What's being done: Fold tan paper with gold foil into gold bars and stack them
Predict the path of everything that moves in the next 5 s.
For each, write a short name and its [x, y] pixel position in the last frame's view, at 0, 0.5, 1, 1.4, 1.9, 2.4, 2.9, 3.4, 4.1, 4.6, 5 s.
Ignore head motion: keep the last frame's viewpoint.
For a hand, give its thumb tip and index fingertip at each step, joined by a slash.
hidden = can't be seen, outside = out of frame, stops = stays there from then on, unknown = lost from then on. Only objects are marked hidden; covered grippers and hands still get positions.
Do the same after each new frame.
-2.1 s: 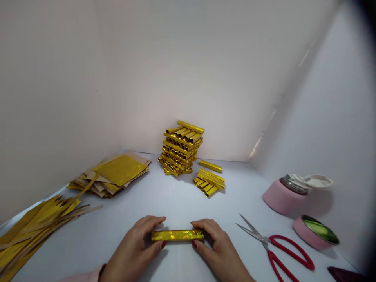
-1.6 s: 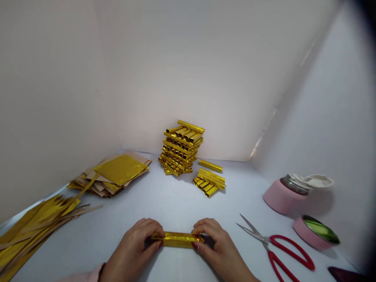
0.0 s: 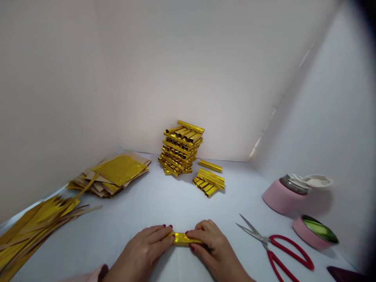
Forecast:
left hand: [166, 246]/[180, 238] [164, 237]/[166, 244] [174, 239]/[182, 239] [173, 237]/[178, 242] [171, 239]/[177, 243] [157, 236]/[159, 244] [155, 235]/[157, 244] [158, 236]/[164, 238] [157, 235]/[160, 242] [160, 238]/[163, 246] [159, 237]/[162, 246]
right hand: [193, 241]/[184, 237] [193, 241]/[182, 238] [191, 242]/[180, 238] [190, 240]/[187, 248] [196, 239]/[195, 246] [197, 238]/[197, 247] [199, 240]/[201, 245] [198, 238]/[198, 241] [199, 237]/[201, 248] [186, 240]/[183, 245] [192, 234]/[191, 244]

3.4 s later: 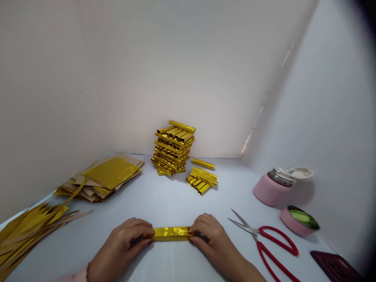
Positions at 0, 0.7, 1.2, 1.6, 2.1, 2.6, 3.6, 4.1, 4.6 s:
folded gold foil bar: [170, 233] [171, 235] [169, 237] [170, 232] [169, 232] [170, 231] [171, 232] [175, 222] [181, 163]
left hand: [150, 237]/[156, 238] [150, 236]/[153, 243] [153, 239]/[156, 246] [152, 237]/[155, 246] [151, 236]/[156, 230] [149, 236]/[156, 225] [148, 239]/[155, 232] [153, 230]/[156, 226] [160, 167]/[161, 163]
right hand: [191, 236]/[190, 238] [191, 234]/[193, 245] [178, 238]/[176, 244] [184, 231]/[184, 241] [190, 234]/[185, 225] [193, 234]/[190, 226] [194, 233]/[189, 224] [199, 217]/[194, 213] unknown

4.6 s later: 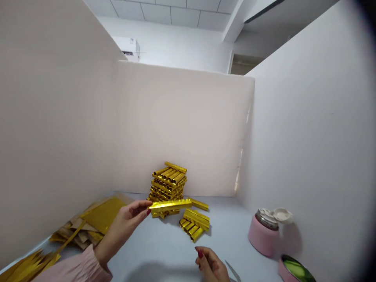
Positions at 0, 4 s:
folded gold foil bar: [170, 205] [173, 169]
left hand: [152, 210]/[154, 205] [113, 236]/[114, 229]

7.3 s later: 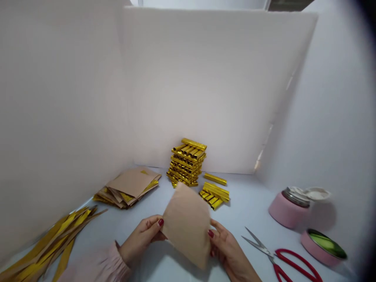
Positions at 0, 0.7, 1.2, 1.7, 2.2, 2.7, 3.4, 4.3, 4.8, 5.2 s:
tan paper sheet with gold foil side: [186, 225] [184, 252] [186, 249] [192, 234] [187, 257] [191, 253] [188, 243] stops
left hand: [167, 220]/[170, 230] [171, 227]/[171, 237] [172, 230]/[175, 233] [170, 223]/[170, 222] [170, 227]/[171, 216] [173, 239]/[167, 209] [170, 241]/[175, 220] [173, 273]/outside [174, 267]/[176, 280] [170, 260]/[173, 269]
right hand: [210, 230]/[203, 219] [204, 241]/[195, 235] [207, 235]/[198, 231] [208, 233]/[203, 232] [204, 241]/[201, 246] [210, 230]/[207, 233] [208, 228]/[208, 227] [196, 271]/[192, 280] [206, 269]/[211, 281] [209, 266]/[214, 277]

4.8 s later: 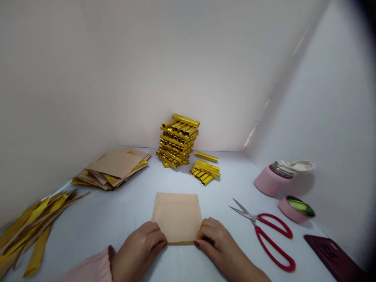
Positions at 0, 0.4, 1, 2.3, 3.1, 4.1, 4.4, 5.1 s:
tan paper sheet with gold foil side: [177, 219] [177, 218] [176, 217] [167, 217] [171, 210] [171, 206] [171, 210] [169, 211]
left hand: [165, 240]/[166, 251] [160, 234]/[163, 241] [172, 272]/[180, 247] outside/[163, 239] [179, 263]/[173, 225] [176, 242]/[176, 227] [173, 253]/[175, 233] [168, 253]/[172, 232]
right hand: [196, 238]/[200, 248] [199, 235]/[203, 244] [205, 234]/[201, 237] [186, 271]/[181, 239] [191, 258]/[184, 238] unknown

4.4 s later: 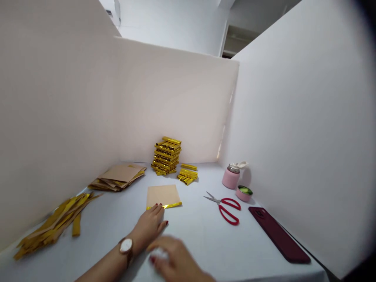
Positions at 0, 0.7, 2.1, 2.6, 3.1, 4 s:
red-handled scissors: [223, 204] [223, 204] [197, 206] stops
left hand: [166, 221]/[166, 211] [162, 221]/[165, 212] [176, 206]/[177, 209] [176, 207]/[180, 208] [180, 205]/[180, 207] [179, 216]/[184, 202]

